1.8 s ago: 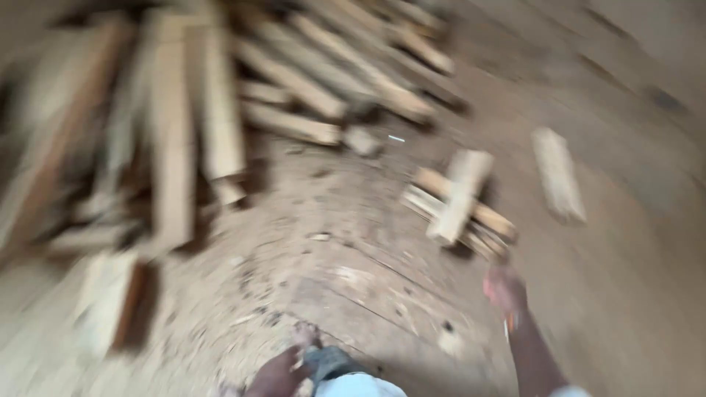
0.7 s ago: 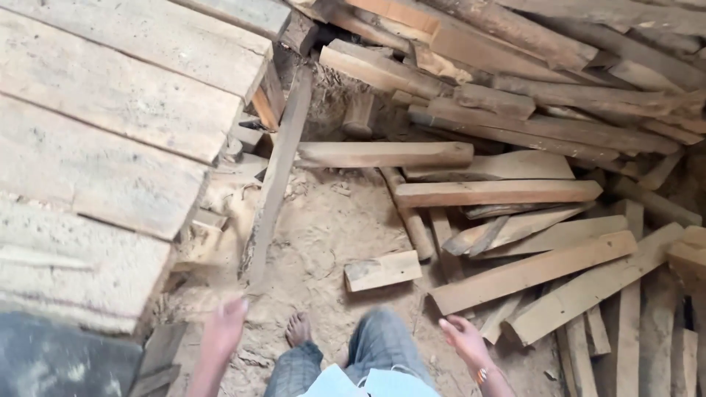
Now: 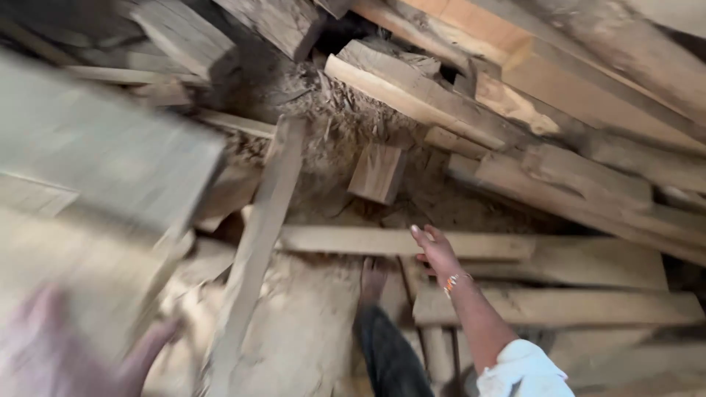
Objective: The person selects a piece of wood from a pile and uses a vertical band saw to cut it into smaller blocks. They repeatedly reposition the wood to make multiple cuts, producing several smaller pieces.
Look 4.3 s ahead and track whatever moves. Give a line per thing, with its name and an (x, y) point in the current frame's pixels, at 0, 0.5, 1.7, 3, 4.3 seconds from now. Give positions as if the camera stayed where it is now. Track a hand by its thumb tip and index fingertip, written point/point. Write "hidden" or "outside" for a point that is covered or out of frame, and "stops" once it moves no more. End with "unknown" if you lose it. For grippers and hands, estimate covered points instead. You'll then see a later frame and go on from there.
bark-covered wood block: (377, 173) (378, 191) (425, 276) outside outside
left hand: (159, 307)/(56, 268) (269, 245)/(222, 228) (370, 273)/(352, 259) outside outside
right hand: (416, 231)/(430, 230) (403, 151)/(400, 175) (472, 263)/(460, 250) outside outside

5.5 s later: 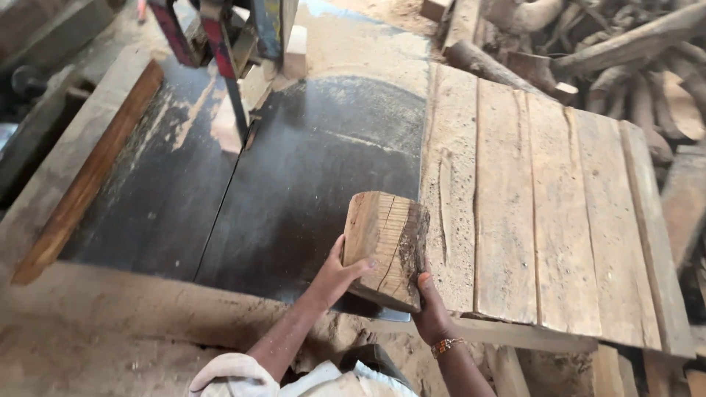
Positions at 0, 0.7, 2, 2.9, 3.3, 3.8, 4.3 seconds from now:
bark-covered wood block: (385, 248) (267, 234) (255, 179) (258, 165) stops
left hand: (373, 262)/(349, 236) (242, 243)/(232, 223) (281, 219)/(278, 180) (285, 205)/(283, 166) (284, 204)/(285, 163) (278, 192)/(282, 204) (286, 183)/(292, 183)
right hand: (426, 274)/(411, 262) (294, 245)/(299, 228) (298, 192)/(293, 180) (306, 178)/(293, 175) (307, 174)/(294, 171) (300, 176)/(290, 177) (286, 165)/(290, 158)

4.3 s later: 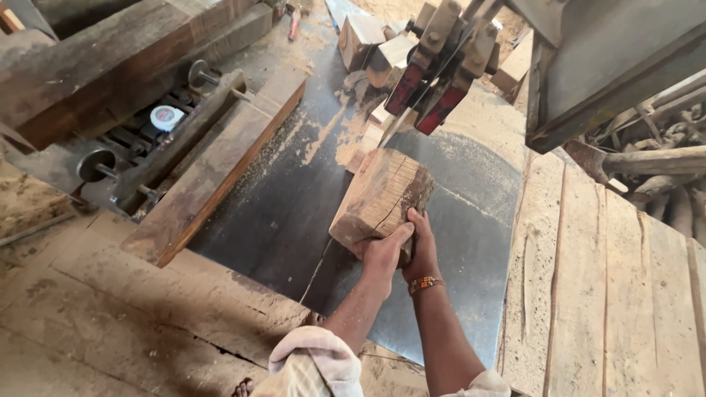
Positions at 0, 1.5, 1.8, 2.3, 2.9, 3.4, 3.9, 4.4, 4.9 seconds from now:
bark-covered wood block: (382, 202) (381, 196) (382, 196) (382, 192) (383, 188) (384, 185) (385, 182) (386, 179) (387, 175)
left hand: (408, 227)/(402, 225) (411, 227)/(408, 223) (413, 229)/(410, 222) (412, 224)/(401, 221) (414, 220)/(401, 218) (417, 218)/(388, 223) (418, 215)/(383, 223) (417, 209)/(406, 210) (420, 205)/(402, 209)
right hand: (413, 210)/(408, 201) (413, 205)/(406, 192) (414, 206)/(411, 194) (412, 201)/(410, 190) (413, 197)/(412, 189) (414, 195)/(414, 186) (416, 193)/(414, 184) (417, 188)/(416, 181) (417, 185)/(414, 180)

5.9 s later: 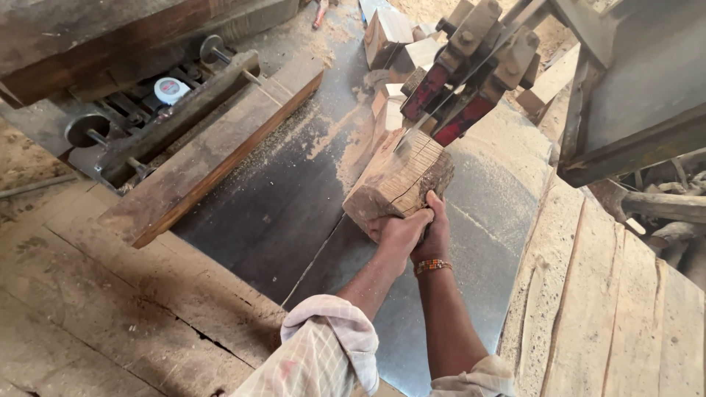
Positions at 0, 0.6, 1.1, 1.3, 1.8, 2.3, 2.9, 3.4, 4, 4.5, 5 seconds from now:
bark-covered wood block: (399, 178) (401, 175) (402, 173) (402, 172) (407, 173) (406, 176) (407, 173) (406, 170) (406, 167) stops
left hand: (432, 213)/(371, 226) (435, 211)/(374, 223) (436, 206)/(372, 221) (436, 205)/(372, 220) (432, 202)/(408, 205) (427, 201)/(420, 199) (431, 196)/(421, 198) (433, 192)/(413, 196) (434, 190)/(401, 197) (433, 184)/(419, 185) (433, 184)/(413, 188)
right hand: (432, 194)/(424, 187) (434, 189)/(426, 183) (436, 184)/(426, 179) (436, 183)/(423, 178) (436, 184)/(434, 177) (435, 183)/(440, 181) (436, 179)/(443, 183) (438, 174)/(439, 170) (439, 171)/(442, 171) (437, 167)/(436, 160) (436, 166)/(435, 159)

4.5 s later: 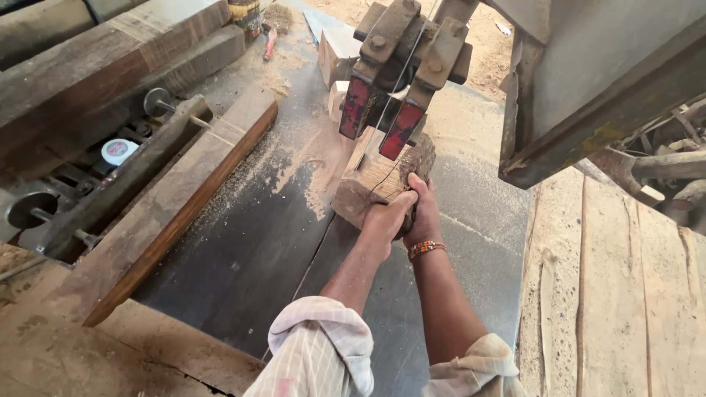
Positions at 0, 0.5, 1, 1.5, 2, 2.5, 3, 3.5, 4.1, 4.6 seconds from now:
bark-covered wood block: (383, 179) (383, 176) (381, 172) (379, 169) (376, 166) (376, 164) (375, 163) (376, 162) (385, 163) (429, 250)
left hand: (413, 193)/(403, 195) (413, 192)/(397, 199) (413, 188)/(397, 193) (411, 185)/(393, 193) (409, 180)/(393, 189) (408, 179)/(388, 190) (407, 178)/(389, 190) (409, 176)/(394, 186) (411, 173)/(397, 184) (480, 322)/(414, 298)
right hand: (414, 175)/(414, 167) (414, 173)/(413, 166) (412, 170)/(411, 162) (411, 166)/(409, 161) (407, 162)/(406, 157) (407, 159)/(405, 155) (406, 158)/(404, 155) (407, 157)/(405, 152) (412, 154)/(408, 151) (488, 276)/(458, 266)

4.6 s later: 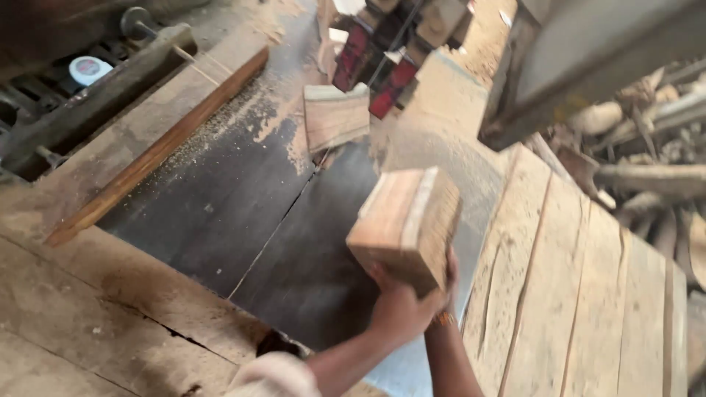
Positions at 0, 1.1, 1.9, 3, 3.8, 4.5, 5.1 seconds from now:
bark-covered wood block: (406, 226) (353, 294) (332, 243) (336, 198) (337, 191) (338, 193) (341, 188)
left hand: (443, 295)/(386, 269) (331, 303)/(309, 269) (357, 365)/(338, 314) (335, 229)/(338, 232) (342, 221)/(348, 239) (344, 229)/(345, 240) (351, 225)/(352, 233)
right hand: (456, 256)/(430, 244) (358, 331)/(399, 287) (341, 272)/(381, 248) (337, 218)/(378, 203) (331, 252)/(361, 199) (330, 253)/(362, 205) (334, 242)/(370, 200)

